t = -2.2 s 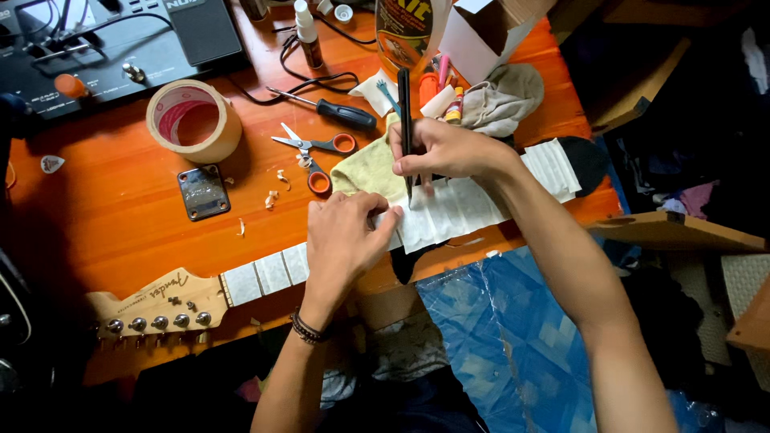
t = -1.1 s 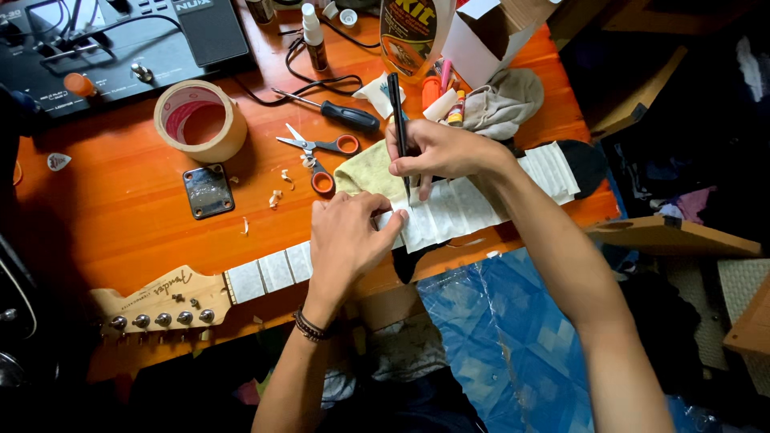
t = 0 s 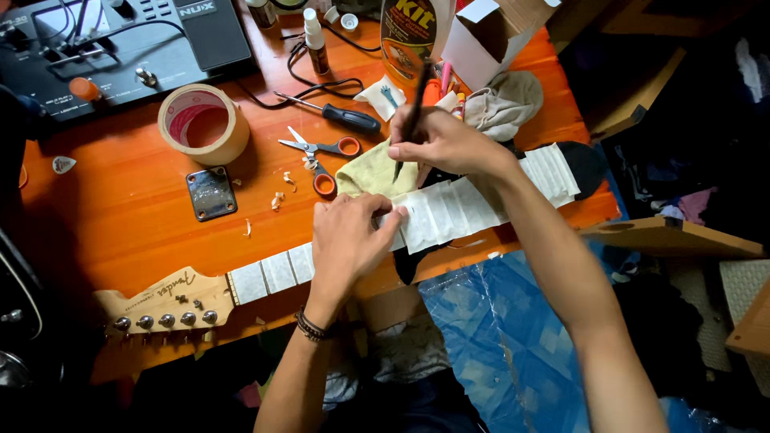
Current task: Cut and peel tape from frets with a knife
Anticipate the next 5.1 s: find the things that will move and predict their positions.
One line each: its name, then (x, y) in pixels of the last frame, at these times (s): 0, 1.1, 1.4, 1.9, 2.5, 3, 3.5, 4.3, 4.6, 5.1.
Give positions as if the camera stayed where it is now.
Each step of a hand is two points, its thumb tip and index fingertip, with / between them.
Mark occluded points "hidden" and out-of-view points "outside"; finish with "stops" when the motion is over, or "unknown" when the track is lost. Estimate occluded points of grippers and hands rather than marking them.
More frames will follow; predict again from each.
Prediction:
black craft knife: (413, 119) (441, 198) (439, 195) (445, 210) (453, 236) (465, 266) (481, 309) (498, 353) (496, 354) (504, 357)
thin strip of white masking tape: hidden (401, 204) (403, 203) (407, 209) (414, 221) (425, 244) (441, 277) (471, 333) (467, 335) (477, 335)
left hand: (399, 214)/(393, 218) (390, 205)/(392, 218) (391, 204)/(391, 217) (388, 204)/(390, 216) (393, 205)/(386, 197) (394, 208)/(409, 193) (395, 211)/(414, 206) (419, 247)/(401, 207) (410, 246)/(401, 204) (410, 244)/(405, 206)
right hand: (388, 147)/(391, 139) (409, 205)/(415, 185) (408, 203)/(415, 182) (415, 211)/(420, 200) (423, 230)/(432, 227) (436, 256)/(445, 260) (447, 295)/(460, 302) (470, 340)/(490, 340) (466, 341)/(487, 343) (476, 342)/(496, 343)

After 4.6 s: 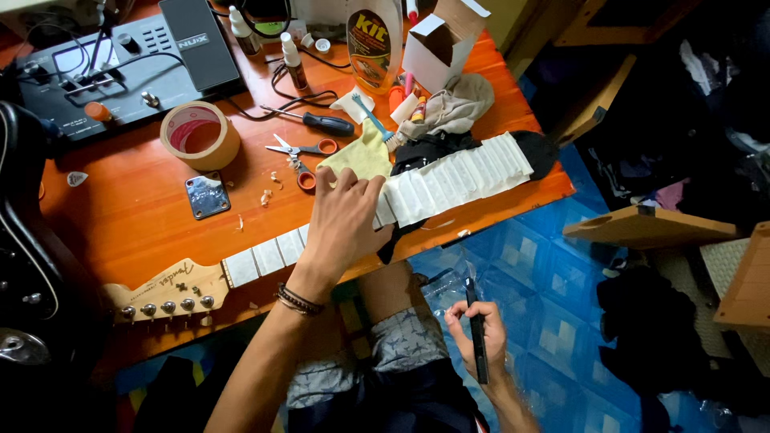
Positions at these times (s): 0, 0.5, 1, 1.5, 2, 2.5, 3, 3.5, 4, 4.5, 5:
thin strip of white masking tape: (449, 312) (459, 311) (460, 306) (463, 301) (462, 301) (459, 300) (454, 303) stops
left hand: (387, 226)/(375, 188) (387, 227)/(380, 192) (386, 231)/(370, 174) (401, 217)/(399, 192) (402, 217)/(385, 192) (389, 228)/(375, 198) (361, 266)/(326, 222) (354, 246)/(331, 205) (344, 250)/(356, 219) (359, 238)/(365, 226) (368, 244)/(367, 224)
right hand: (449, 317)/(467, 316) (458, 317)/(476, 315) (460, 313)/(475, 311) (462, 306)/(476, 302) (461, 305)/(476, 302) (460, 304)/(474, 302) (458, 304)/(474, 301) stops

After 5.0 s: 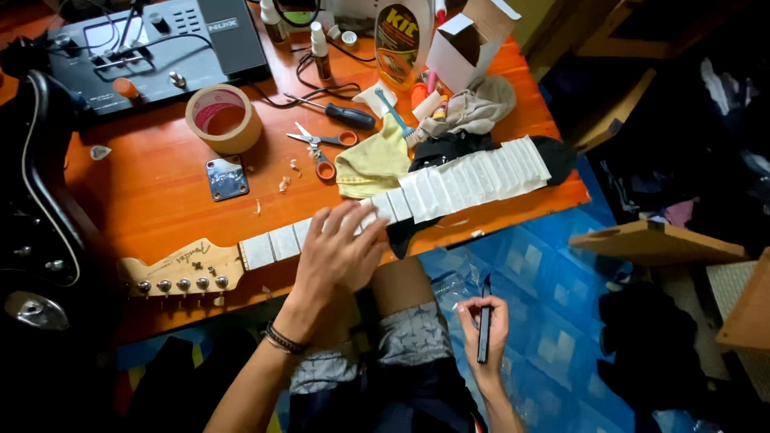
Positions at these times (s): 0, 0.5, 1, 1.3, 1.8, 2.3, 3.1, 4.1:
black craft knife: (485, 319) (487, 323) (487, 320) (474, 343) (451, 353) (481, 335) (498, 305) (450, 227)
thin strip of white masking tape: (458, 306) (462, 309) (460, 306) (439, 322) (412, 329) (362, 265) (293, 178) (293, 178)
left hand: (385, 238)/(385, 218) (372, 220)/(374, 223) (409, 267)/(408, 246) (436, 321)/(446, 320) (415, 332)/(412, 324) (275, 187)/(275, 161) (372, 195)/(385, 180) (412, 189)/(399, 198)
right hand: (461, 306)/(478, 303) (464, 310)/(480, 307) (463, 308)/(481, 303) (441, 330)/(468, 329) (416, 339)/(443, 342) (449, 316)/(475, 319) (479, 291)/(476, 263) (428, 202)/(425, 194)

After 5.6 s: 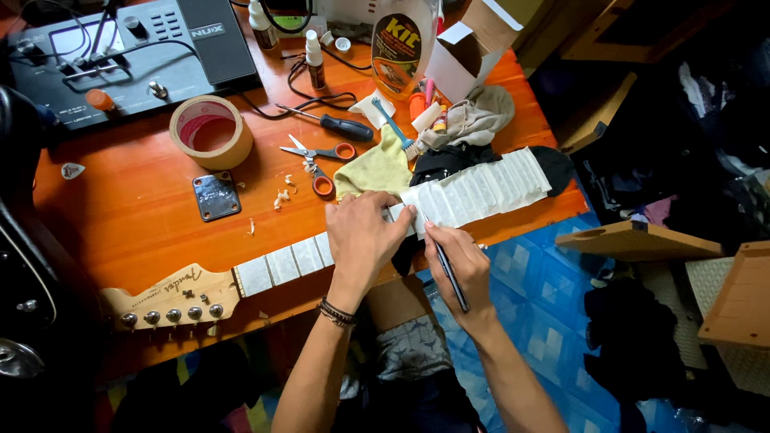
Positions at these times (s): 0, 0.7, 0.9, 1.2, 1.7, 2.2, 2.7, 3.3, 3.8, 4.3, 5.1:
black craft knife: (445, 265) (449, 273) (450, 276) (454, 284) (461, 295) (472, 289) (467, 291) (461, 293) (462, 293) (462, 294) (488, 279)
left hand: (410, 206)/(397, 212) (411, 207)/(396, 213) (410, 207)/(397, 212) (411, 209)/(397, 212) (412, 208)/(398, 212) (427, 214)/(400, 209) (427, 228)/(397, 208) (428, 228)/(398, 207) (429, 226)/(399, 205) (430, 228)/(397, 207) (421, 220)/(396, 209)
right hand: (426, 237)/(421, 226) (429, 243)/(424, 233) (431, 247)/(427, 238) (434, 252)/(430, 244) (441, 266)/(436, 258) (452, 259)/(450, 253) (444, 257)/(443, 251) (439, 261)/(437, 254) (441, 261)/(439, 254) (439, 261)/(438, 254) (463, 251)/(460, 247)

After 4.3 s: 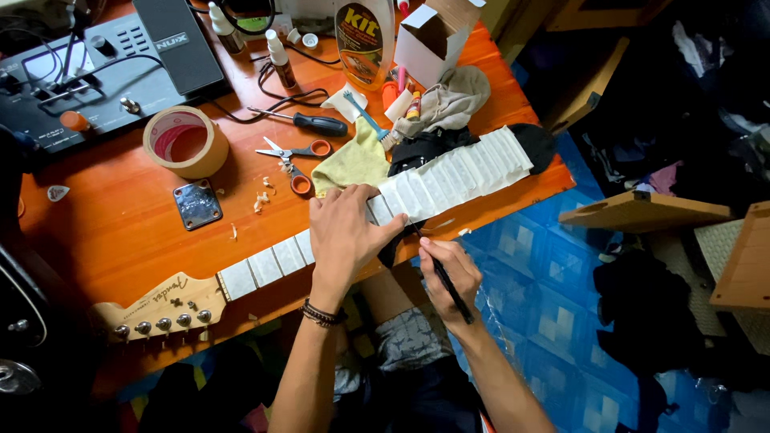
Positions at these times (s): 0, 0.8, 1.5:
black craft knife: (445, 280) (471, 263) (440, 221)
left hand: (407, 218)/(376, 199) (398, 210)/(375, 202) (390, 198)/(377, 202)
right hand: (421, 250)/(419, 243) (443, 237)/(441, 234) (412, 200)/(408, 196)

